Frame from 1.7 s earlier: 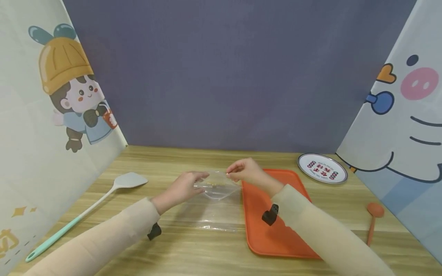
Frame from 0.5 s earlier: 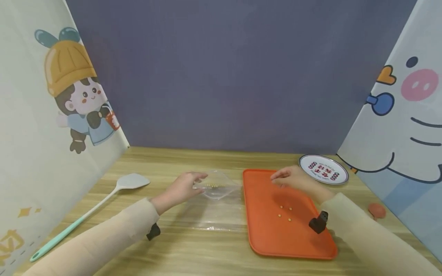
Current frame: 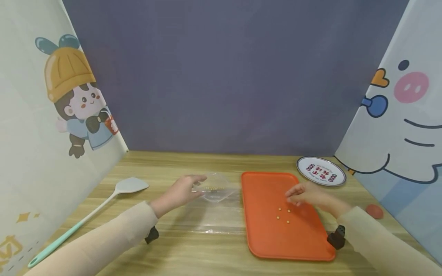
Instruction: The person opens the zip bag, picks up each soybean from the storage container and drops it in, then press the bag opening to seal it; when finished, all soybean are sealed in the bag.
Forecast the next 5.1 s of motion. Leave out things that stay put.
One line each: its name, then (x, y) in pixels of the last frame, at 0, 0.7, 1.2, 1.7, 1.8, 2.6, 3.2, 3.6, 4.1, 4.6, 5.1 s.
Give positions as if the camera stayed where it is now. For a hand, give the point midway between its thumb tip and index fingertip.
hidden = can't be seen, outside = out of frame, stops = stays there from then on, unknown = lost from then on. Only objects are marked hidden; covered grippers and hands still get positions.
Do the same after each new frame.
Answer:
small yellow soybean: (289, 211) (288, 211) (285, 201) (265, 182) (257, 181) (224, 179) hidden hidden hidden hidden hidden
right hand: (290, 200) (291, 215) (288, 203) (268, 184) (261, 182) (226, 181) (237, 181) (260, 183) (280, 196) (282, 210) (280, 211)

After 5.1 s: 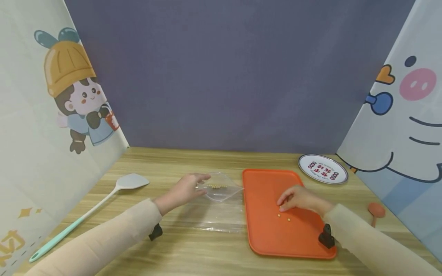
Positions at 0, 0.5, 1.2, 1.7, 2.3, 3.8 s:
small yellow soybean: (279, 206) (279, 204) (262, 183) (237, 177) (227, 173) hidden
right hand: (281, 209) (282, 205) (265, 184) (239, 178) (230, 175) (278, 216)

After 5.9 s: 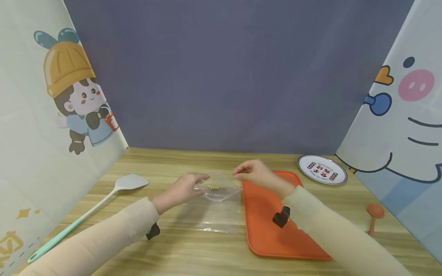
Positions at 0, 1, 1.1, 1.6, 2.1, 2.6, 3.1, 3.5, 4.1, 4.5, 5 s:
small yellow soybean: (288, 220) (288, 220) (288, 220) (288, 220) (288, 220) (288, 220) (288, 219) (287, 219) (262, 191) (233, 183) (228, 179)
right hand: (236, 177) (246, 178) (253, 180) (283, 194) (291, 213) (291, 225) (292, 223) (290, 222) (265, 193) (236, 186) (230, 181)

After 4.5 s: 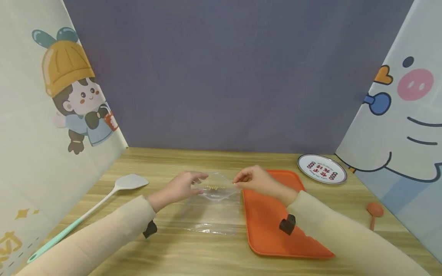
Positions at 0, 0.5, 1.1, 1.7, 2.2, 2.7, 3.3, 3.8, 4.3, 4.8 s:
clear plastic zip bag: (216, 186) (217, 185) (218, 184) (216, 182) (211, 180) stops
left hand: (207, 185) (207, 184) (207, 179) (199, 166) (190, 164) (188, 163) (196, 160) (228, 163) (233, 168) (230, 168)
right hand: (236, 186) (230, 181) (239, 182) (239, 171) (235, 166) (233, 165) (233, 165) (232, 166) stops

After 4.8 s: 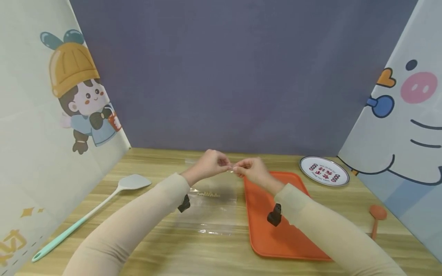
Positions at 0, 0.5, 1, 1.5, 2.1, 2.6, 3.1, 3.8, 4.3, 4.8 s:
left hand: (232, 169) (225, 168) (213, 168) (201, 167) (191, 167) (189, 168) (190, 166) (185, 162) (189, 163) (189, 170)
right hand: (235, 170) (236, 170) (238, 170) (239, 170) (240, 170) (240, 170) (237, 168) (228, 165) (229, 163) (227, 172)

